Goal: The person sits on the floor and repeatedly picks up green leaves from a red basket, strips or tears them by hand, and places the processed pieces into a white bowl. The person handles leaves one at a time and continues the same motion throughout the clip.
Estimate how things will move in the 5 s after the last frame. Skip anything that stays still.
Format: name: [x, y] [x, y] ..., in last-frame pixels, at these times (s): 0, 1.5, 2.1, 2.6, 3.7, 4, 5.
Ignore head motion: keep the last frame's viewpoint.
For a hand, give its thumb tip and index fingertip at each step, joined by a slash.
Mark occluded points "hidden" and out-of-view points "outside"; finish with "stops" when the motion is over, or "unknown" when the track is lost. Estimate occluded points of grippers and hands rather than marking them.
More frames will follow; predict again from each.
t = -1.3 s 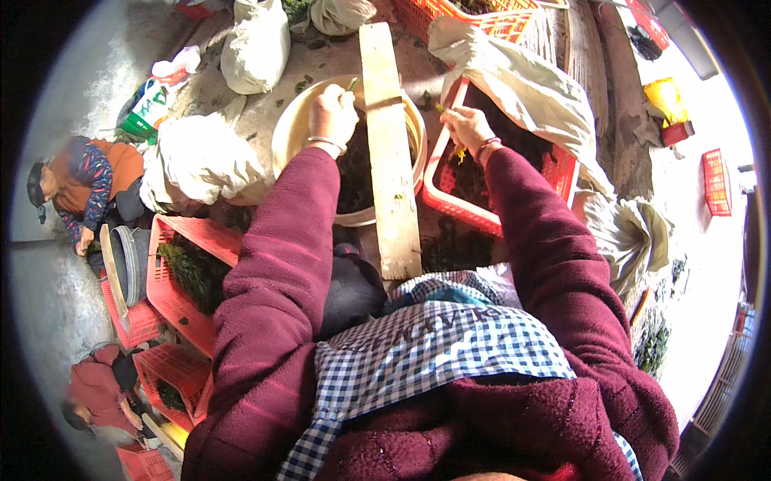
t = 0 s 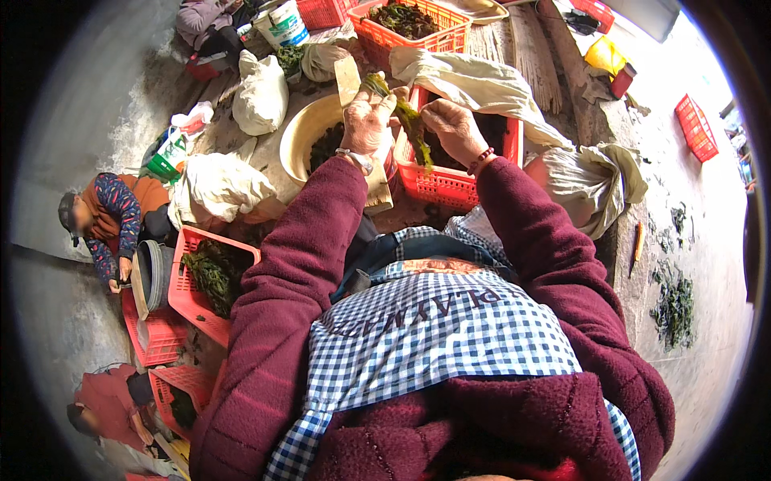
green seaweed leaf: [406, 113] [365, 139] [378, 164] [445, 214] hidden hidden hidden
green seaweed leaf: hidden hidden hidden hidden hidden [460, 140] [386, 141]
left hand: [391, 94]/[390, 82] [222, 88]/[225, 87] [289, 69]/[293, 65] [425, 205]/[434, 185] [396, 166]/[399, 152] [400, 165]/[398, 156] [365, 117]/[381, 115]
right hand: [423, 114]/[422, 117] [488, 158]/[494, 158] [504, 188]/[508, 182] [469, 211]/[464, 206] [477, 202]/[471, 205] [469, 131]/[466, 134] [470, 151]/[468, 148]

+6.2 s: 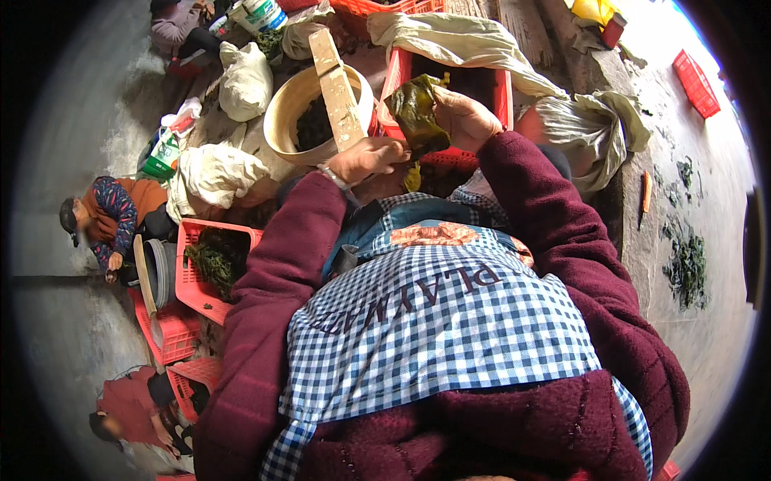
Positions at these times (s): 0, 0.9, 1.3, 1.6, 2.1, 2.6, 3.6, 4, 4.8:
green seaweed leaf: [416, 115] [408, 134] [375, 116] [369, 114] [361, 115] [371, 113] [369, 127] [368, 128] [354, 146]
left hand: [401, 146]/[406, 147] [394, 110]/[412, 115] [338, 84]/[347, 74] [324, 88]/[332, 75] [313, 84]/[331, 72] [323, 83]/[341, 79] [387, 146]/[382, 126] [365, 126]/[371, 119] [341, 140]/[357, 136]
right hand: [439, 89]/[416, 90] [399, 144]/[392, 133] [404, 162]/[399, 167] [406, 159]/[401, 165] [414, 167]/[411, 172] [401, 138]/[394, 137] [408, 135]/[402, 138] [416, 118]/[406, 131] [508, 77]/[498, 73]

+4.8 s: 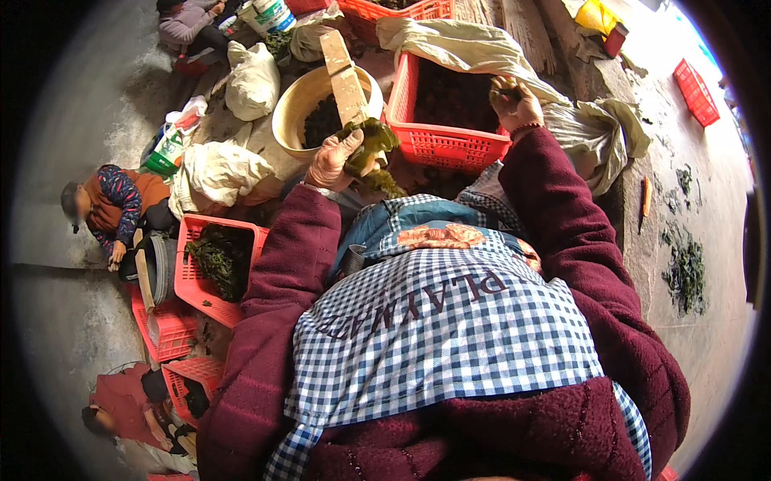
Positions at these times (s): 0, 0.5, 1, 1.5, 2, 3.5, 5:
green seaweed leaf: [371, 142] [399, 132] [419, 125] [422, 134] [415, 141] [407, 157] [345, 61]
left hand: [359, 135]/[373, 132] [396, 137]/[397, 140] [418, 141]/[409, 118] [424, 148]/[433, 151] [415, 170]/[409, 190] [402, 164]/[398, 160] [330, 63]/[330, 64]
right hand: [516, 82]/[507, 78] [431, 107]/[409, 127] [423, 105]/[414, 103] [428, 106]/[422, 119] [418, 111]/[411, 105] [409, 151]/[413, 162] [361, 59]/[364, 62]

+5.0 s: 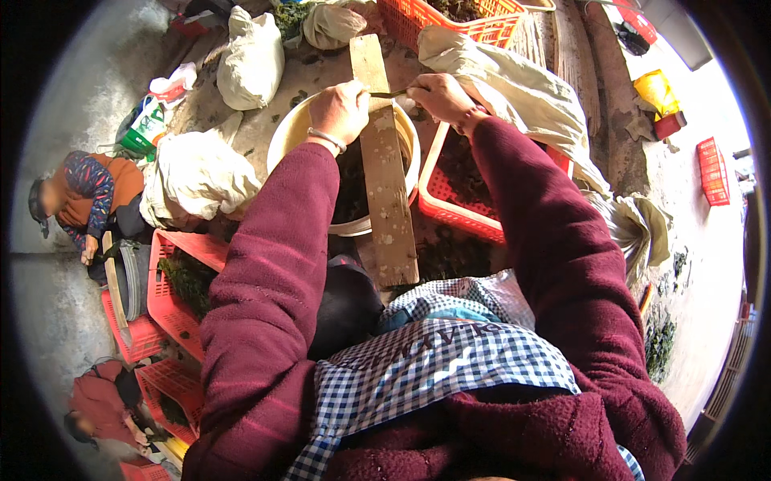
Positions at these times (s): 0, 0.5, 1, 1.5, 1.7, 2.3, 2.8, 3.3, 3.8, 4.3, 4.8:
green seaweed leaf: [388, 95] [490, 168] hidden hidden hidden hidden hidden hidden hidden hidden hidden
green seaweed leaf: hidden hidden hidden hidden hidden [523, 183] [516, 174] [510, 175] [490, 162] [481, 207] [492, 178]
left hand: [368, 95]/[367, 95] [357, 143]/[346, 144] [388, 183]/[369, 150] [431, 234]/[438, 204] [432, 231]/[438, 201] [463, 206]/[460, 181] [473, 176]/[475, 183] [457, 207]/[461, 200] [447, 176]/[460, 172] [473, 211]/[479, 199] [460, 189]/[459, 180]
right hand: [412, 97]/[412, 100] [482, 117]/[477, 126] [513, 217]/[515, 216] [461, 209]/[461, 195] [471, 232]/[472, 226] [540, 162]/[542, 163] [570, 143]/[562, 142] [599, 136]/[589, 134] [585, 140]/[578, 139] [485, 186]/[476, 168] [507, 165]/[497, 169]

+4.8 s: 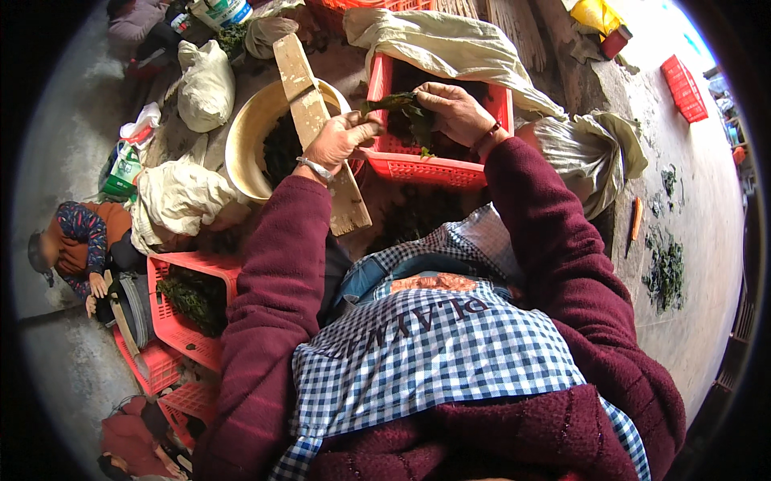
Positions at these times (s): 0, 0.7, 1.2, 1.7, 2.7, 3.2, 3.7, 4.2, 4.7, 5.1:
green seaweed leaf: [408, 112] [374, 120] [390, 125] [385, 126] [385, 126] [397, 127] [411, 131] [421, 103] [419, 104] [399, 130]
left hand: [381, 128]/[383, 125] [365, 106]/[372, 97] [372, 103]/[382, 109] [388, 121]/[387, 116] [377, 108]/[392, 106] [408, 149]/[417, 147] [412, 165]/[412, 166] [414, 150]/[426, 158] [384, 127]/[390, 126] [399, 150]/[394, 145]
right hand: [416, 94]/[410, 102] [400, 122]/[397, 122] [397, 120]/[392, 120] [403, 127]/[406, 122] [403, 117]/[395, 122] [400, 123]/[398, 129] [428, 85]/[420, 90] [431, 91]/[417, 91] [415, 113]/[416, 114] [396, 136]/[400, 136]

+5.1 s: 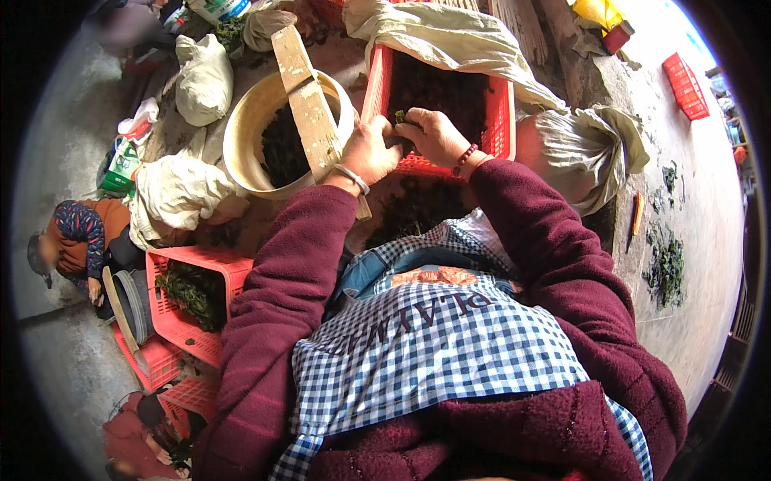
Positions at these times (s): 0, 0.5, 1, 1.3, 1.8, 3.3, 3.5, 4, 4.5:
green seaweed leaf: [399, 121] [402, 129] [376, 112] [378, 115] [310, 76] hidden hidden hidden hidden
green seaweed leaf: hidden hidden hidden hidden hidden hidden [443, 139] [431, 91] [386, 98]
left hand: [399, 141]/[394, 137] [396, 134]/[397, 123] [321, 103]/[331, 99] [357, 129]/[359, 126] [287, 86]/[286, 90] [362, 136]/[362, 124] [365, 132]/[363, 123] [430, 121]/[419, 98] [364, 98]/[379, 96]
right hand: [396, 127]/[400, 128] [401, 116]/[403, 131] [407, 112]/[410, 122] [383, 107]/[385, 116] [337, 69]/[342, 71] [431, 159]/[434, 155] [427, 118]/[431, 122] [443, 65]/[427, 66] [482, 65]/[477, 67]

